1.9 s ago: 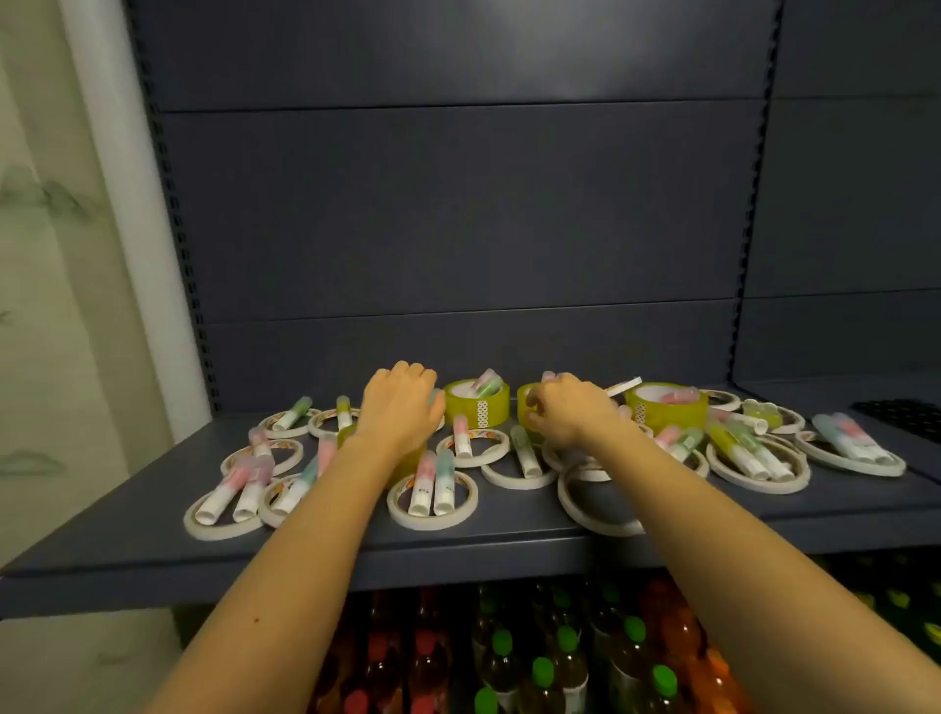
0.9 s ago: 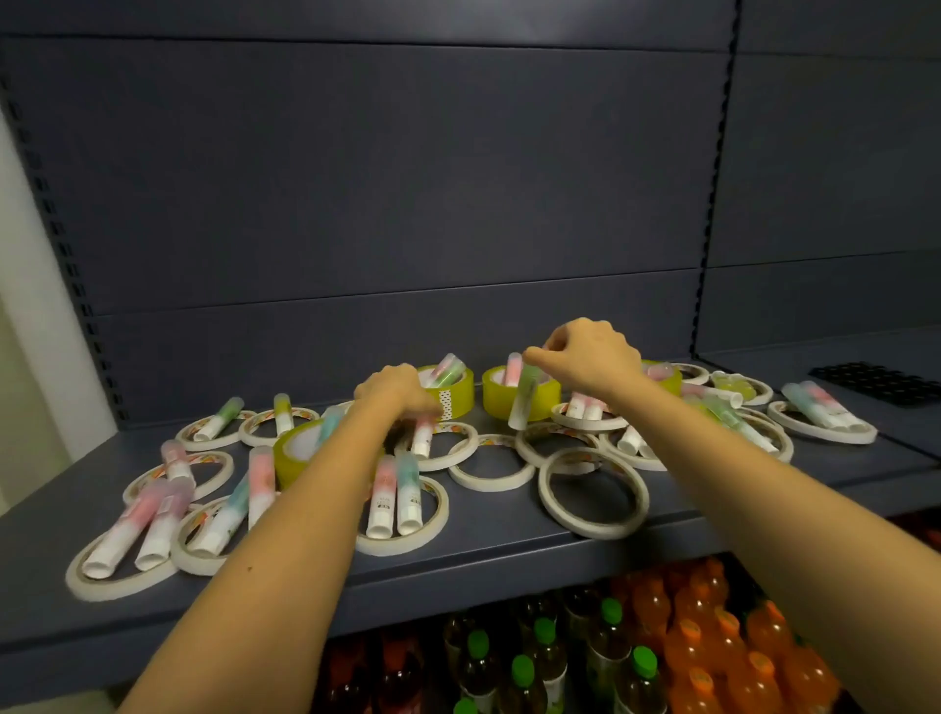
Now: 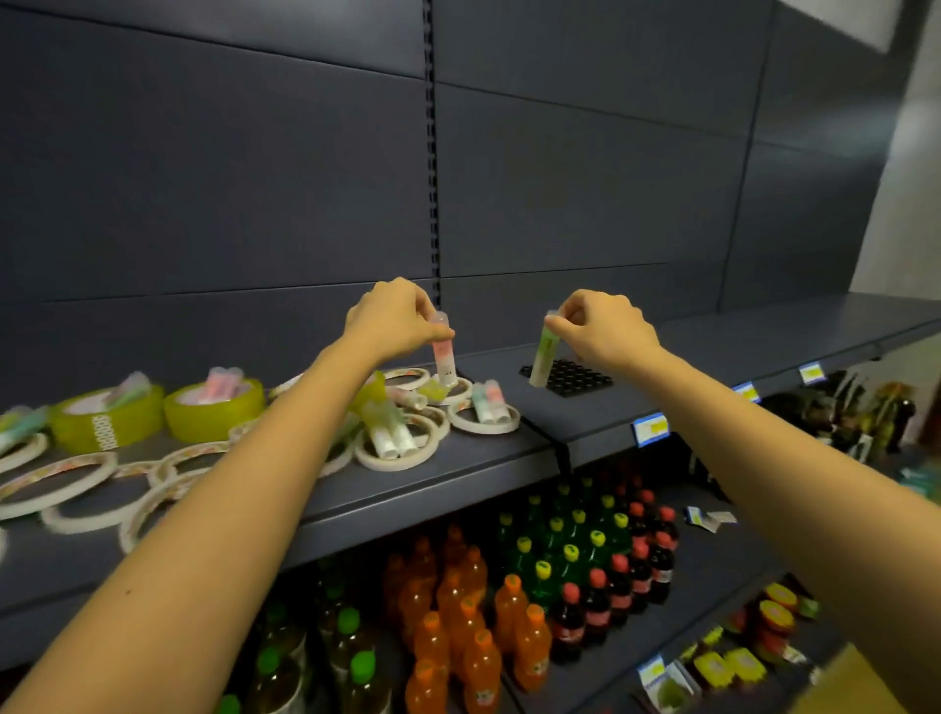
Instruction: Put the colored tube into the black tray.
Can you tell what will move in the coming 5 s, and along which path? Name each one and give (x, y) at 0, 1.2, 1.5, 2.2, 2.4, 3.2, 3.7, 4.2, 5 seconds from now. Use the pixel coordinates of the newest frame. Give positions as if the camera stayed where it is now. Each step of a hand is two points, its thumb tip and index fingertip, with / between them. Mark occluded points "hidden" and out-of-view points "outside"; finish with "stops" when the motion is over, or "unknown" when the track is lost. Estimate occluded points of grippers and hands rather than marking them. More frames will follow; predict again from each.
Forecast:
pink tube: (443, 353) (544, 339) (539, 342) stops
green tube: (545, 353) (571, 332) (555, 333) (544, 343) stops
pink tube: (497, 400) (497, 400) (497, 400) (497, 400) (497, 400) (497, 400) (496, 396) (553, 353) (590, 325)
blue tube: (482, 403) (482, 403) (482, 403) (482, 403) (482, 403) (482, 403) (482, 403) (480, 414) (563, 335)
left hand: (453, 330)/(438, 332) (543, 325)/(531, 316) (540, 329)/(527, 321) (532, 314)/(527, 321) (524, 318)/(517, 314) (407, 375)/(401, 379) (454, 363)/(443, 377) (504, 386)/(485, 386) (568, 314)/(556, 316)
right hand: (546, 310)/(557, 321) (574, 308)/(573, 306) (554, 309)/(553, 308) (537, 315)/(535, 316) (539, 311)/(533, 317) (484, 361)/(476, 360) (487, 361)/(497, 380) (553, 320)/(552, 330) (592, 300)/(587, 301)

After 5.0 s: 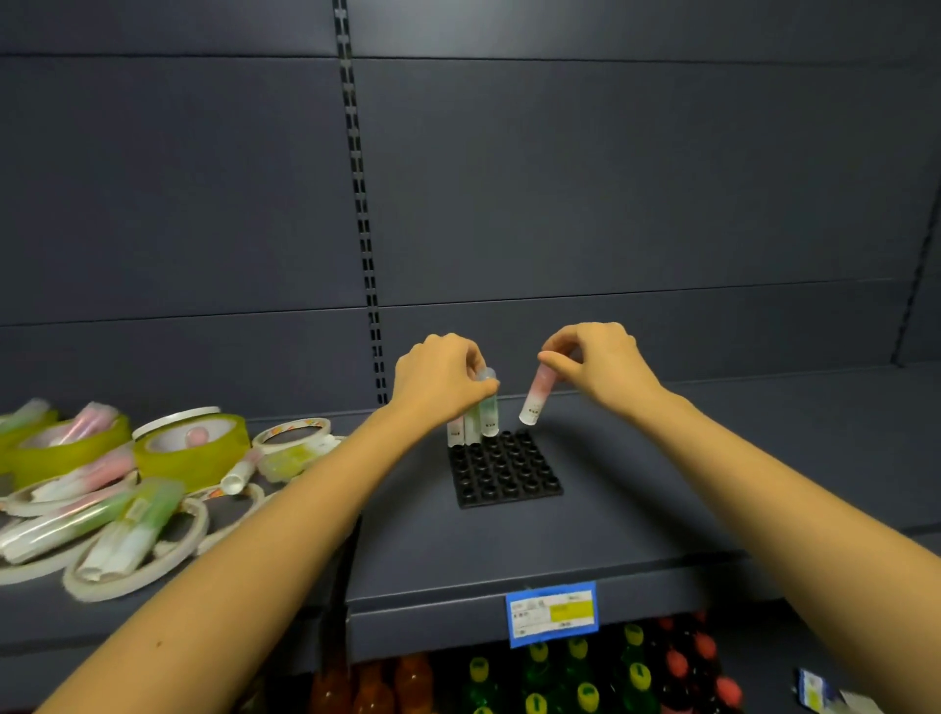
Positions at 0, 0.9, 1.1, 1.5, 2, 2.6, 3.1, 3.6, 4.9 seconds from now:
pink tube: (538, 392) (510, 403) stops
green tube: (143, 530) (143, 530) (143, 530) (143, 530) (143, 530) (140, 543) (171, 461) (324, 439) (524, 403)
yellow tube: (113, 536) (113, 536) (113, 536) (113, 536) (113, 536) (113, 536) (124, 542) (201, 456) (458, 416)
left hand: (494, 373)/(480, 374) (493, 360)/(474, 369) (490, 364)/(481, 347) (386, 356)/(376, 355) (188, 401)/(182, 409) (84, 469)/(61, 500) (169, 491)/(96, 514) (213, 435)/(183, 447) (464, 395)/(447, 378)
right hand: (541, 352)/(543, 352) (504, 365)/(509, 365) (500, 355)/(504, 367) (478, 360)/(485, 355) (317, 400)/(317, 402) (114, 509)/(149, 498) (162, 411)/(182, 410) (307, 401)/(329, 389) (512, 367)/(516, 364)

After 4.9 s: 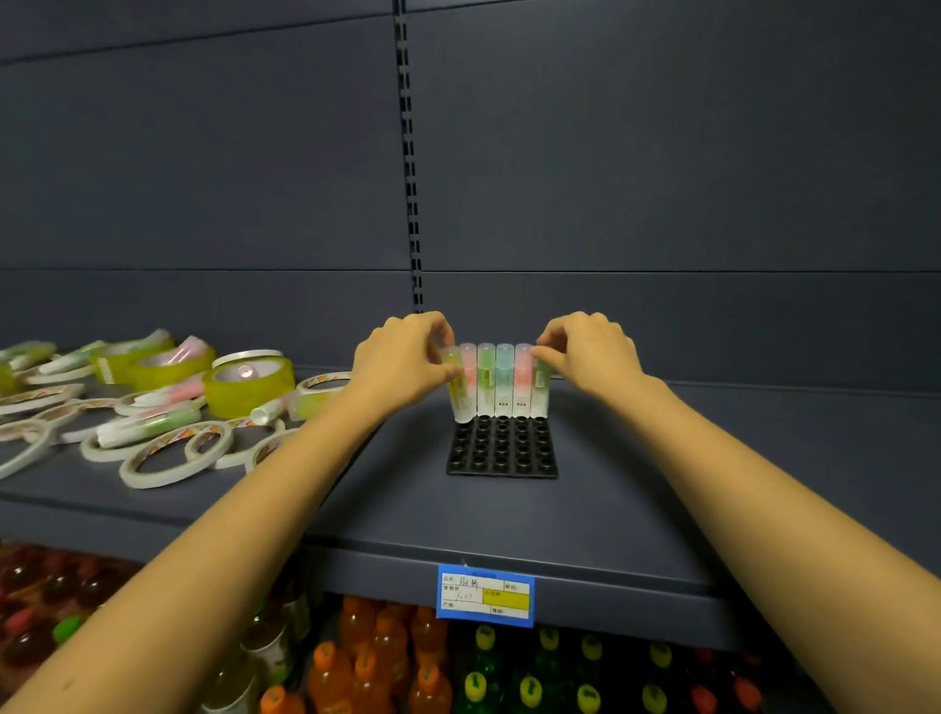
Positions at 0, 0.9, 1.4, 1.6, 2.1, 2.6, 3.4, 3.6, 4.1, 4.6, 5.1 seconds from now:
green tube: (147, 428) (147, 428) (147, 428) (147, 428) (134, 431) (192, 365) (386, 351) (464, 354) (505, 376) (508, 385) (500, 384)
pink tube: (140, 420) (140, 420) (140, 420) (140, 420) (140, 420) (167, 415) (319, 366) (407, 375) (476, 386) (486, 393) (485, 384)
left hand: (463, 364)/(450, 346) (474, 356)/(466, 336) (234, 350)/(231, 354) (138, 354)/(142, 363) (107, 376)/(111, 387) (173, 418)/(154, 413) (328, 358)/(320, 351) (416, 363)/(409, 346) (483, 372)/(478, 354) (496, 349)/(487, 342) (449, 330)/(459, 318)
right hand: (529, 342)/(538, 341) (490, 312)/(493, 314) (322, 340)/(319, 342) (229, 356)/(239, 358) (144, 419)/(169, 419) (183, 337)/(209, 338) (386, 316)/(393, 309) (461, 321)/(470, 311) (504, 345)/(513, 333) (507, 358)/(514, 340) (502, 354)/(500, 343)

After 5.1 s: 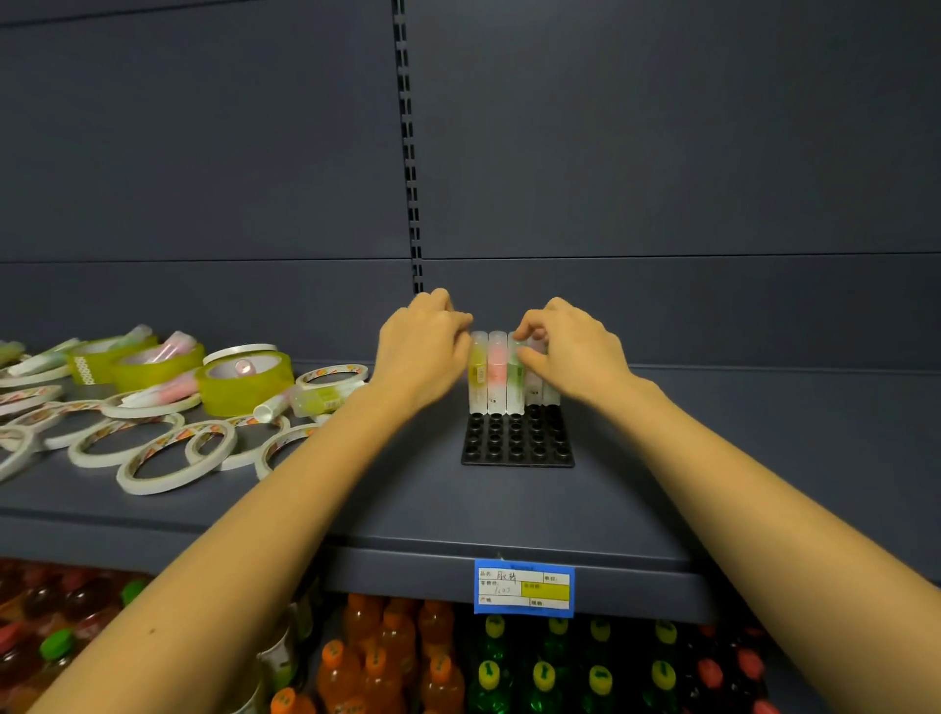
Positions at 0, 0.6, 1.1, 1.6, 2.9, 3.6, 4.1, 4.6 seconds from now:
pink tube: (162, 392) (162, 392) (162, 392) (162, 392) (134, 332) (465, 367) (533, 371) (537, 378)
pale purple tube: (273, 406) (273, 406) (273, 406) hidden (247, 348) (541, 357) (572, 366) (560, 374)
left hand: (463, 319)/(470, 306) (313, 337)/(323, 334) (143, 350)/(159, 351) (105, 358)/(111, 370) (143, 314)/(132, 313) (469, 361)/(460, 344) (538, 367)/(527, 353) (541, 343)/(544, 305)
right hand: (517, 342)/(513, 331) (424, 328)/(423, 314) (249, 361)/(262, 362) (269, 384)/(298, 366) (225, 319)/(255, 300) (527, 336)/(548, 315) (564, 349)/(576, 329) (554, 357)/(566, 333)

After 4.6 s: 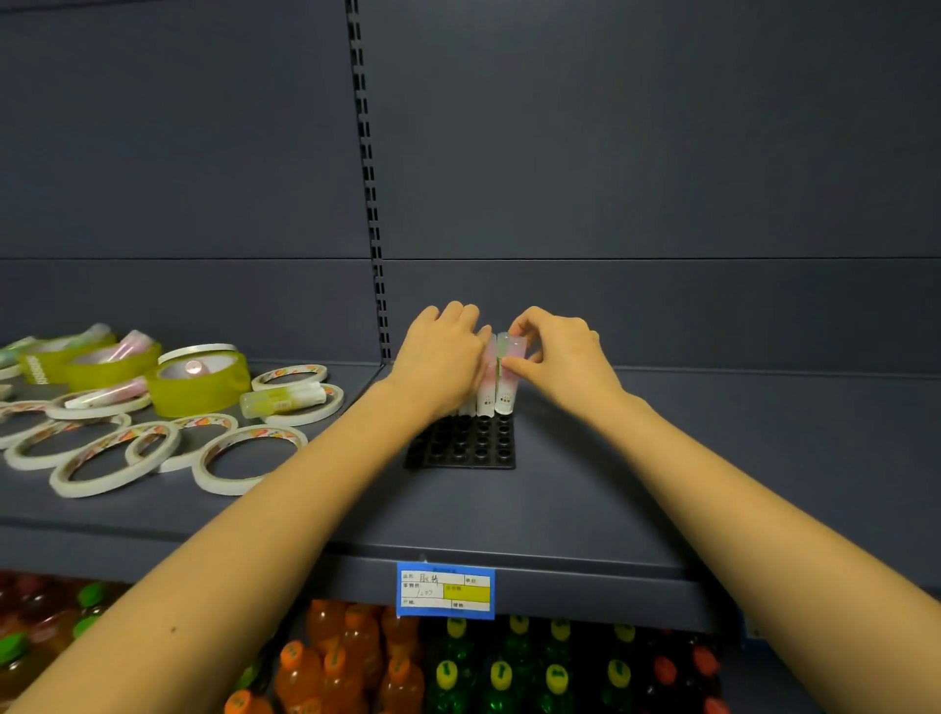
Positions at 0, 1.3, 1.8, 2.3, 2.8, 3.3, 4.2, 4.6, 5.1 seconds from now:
yellow tube: (282, 399) (282, 399) (278, 401) (296, 375) (359, 387) (432, 384) (451, 381) (444, 385) (442, 385)
yellow tube: (287, 390) (287, 390) (287, 390) (287, 390) (294, 388) (363, 370) (420, 382) stops
left hand: (489, 344)/(494, 306) (145, 348)/(153, 351) (120, 355)/(139, 361) (216, 355)/(231, 358) (274, 374)/(262, 373) (353, 368)/(341, 344) (428, 363)/(415, 345) (433, 352)/(428, 338) (354, 326)/(374, 310)
right hand: (500, 359)/(514, 335) (296, 347)/(299, 345) (282, 378)/(331, 386) (298, 351)/(306, 377) (350, 363)/(368, 379) (428, 374)/(456, 375) (431, 366)/(455, 338) (426, 366)/(449, 340) (459, 337)/(434, 339)

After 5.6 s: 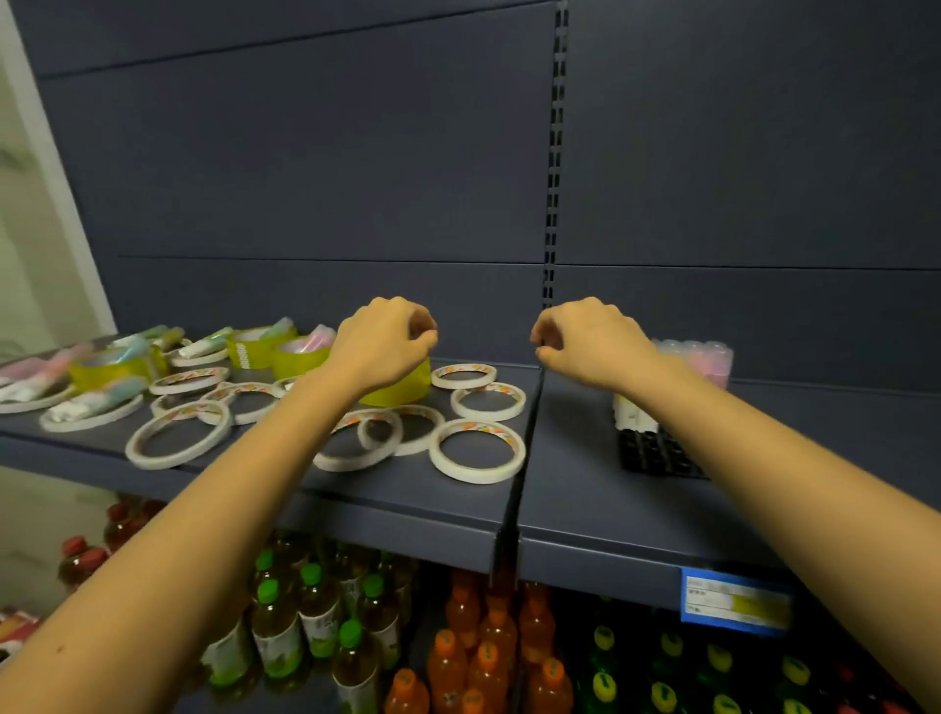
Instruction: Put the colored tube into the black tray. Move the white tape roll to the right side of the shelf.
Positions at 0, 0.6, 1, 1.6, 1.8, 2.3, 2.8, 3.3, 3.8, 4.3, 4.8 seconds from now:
white tape roll: (354, 440) (353, 440) (338, 367) (466, 359) (644, 403) outside outside outside outside outside hidden
white tape roll: (401, 430) (401, 430) (397, 430) (524, 395) (756, 447) outside outside outside outside outside hidden
left hand: (433, 324)/(434, 326) (365, 414)/(346, 421) (342, 344)/(322, 359) (456, 331)/(430, 350) (614, 365)/(577, 382) outside outside outside outside outside outside
right hand: (541, 343)/(531, 336) (431, 396)/(445, 399) (413, 408)/(442, 410) (555, 367)/(582, 377) (778, 408)/(816, 421) outside outside outside outside outside (688, 557)/(655, 529)

